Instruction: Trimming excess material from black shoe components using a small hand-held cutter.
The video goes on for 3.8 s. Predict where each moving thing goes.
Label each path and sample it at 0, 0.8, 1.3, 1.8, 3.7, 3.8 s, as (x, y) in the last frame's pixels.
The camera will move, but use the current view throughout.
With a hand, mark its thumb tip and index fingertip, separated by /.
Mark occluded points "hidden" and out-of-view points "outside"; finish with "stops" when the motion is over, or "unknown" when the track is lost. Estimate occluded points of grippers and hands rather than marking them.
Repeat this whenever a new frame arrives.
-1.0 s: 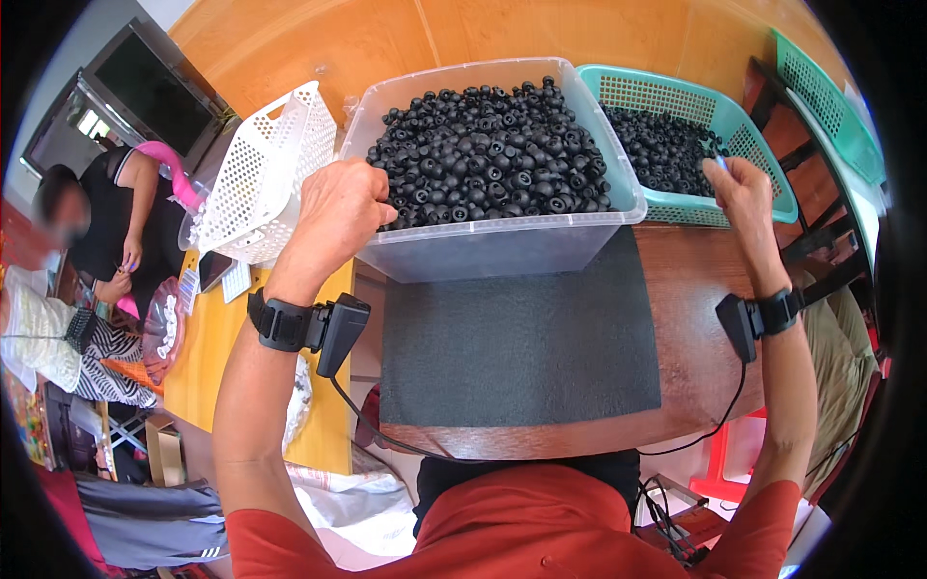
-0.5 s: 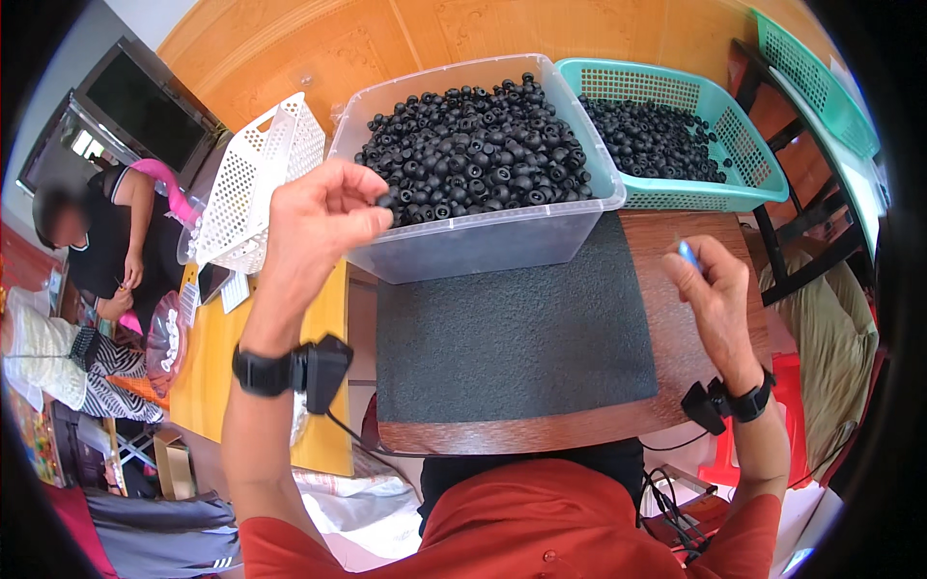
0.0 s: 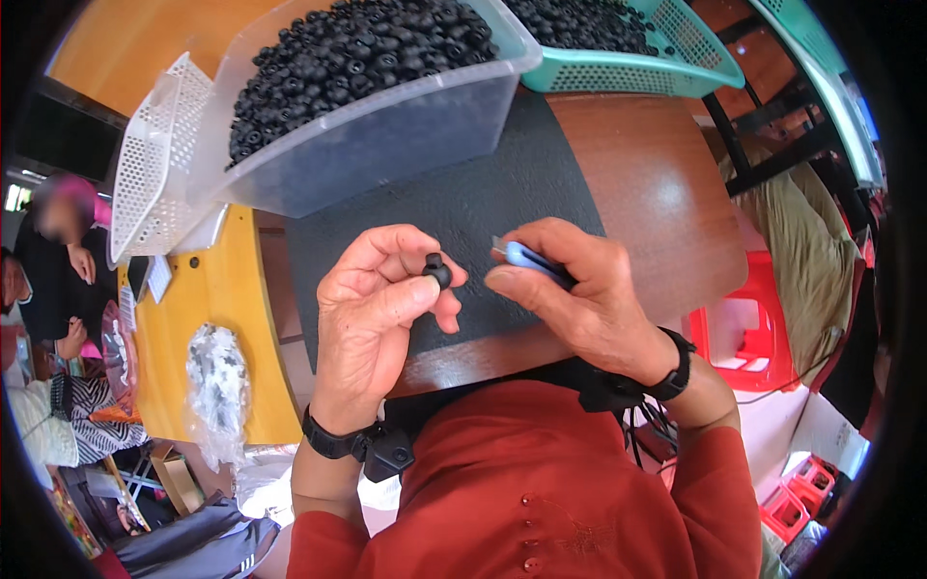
blue hand-held cutter: (533, 262) (527, 295) (513, 305) (508, 307) (576, 246) (593, 213)
small black shoe component: (436, 271) (477, 303) (475, 309) (481, 310) (539, 242) (553, 212)
left hand: (428, 284)/(431, 237) (464, 309)/(471, 272) (468, 316)/(475, 282) (471, 317)/(479, 289) (504, 313)/(498, 267) (505, 310)/(498, 266)
right hand: (499, 282)/(508, 258) (501, 315)/(518, 290) (495, 329)/(519, 310) (494, 330)/(526, 320) (553, 254)/(564, 233) (565, 225)/(577, 207)

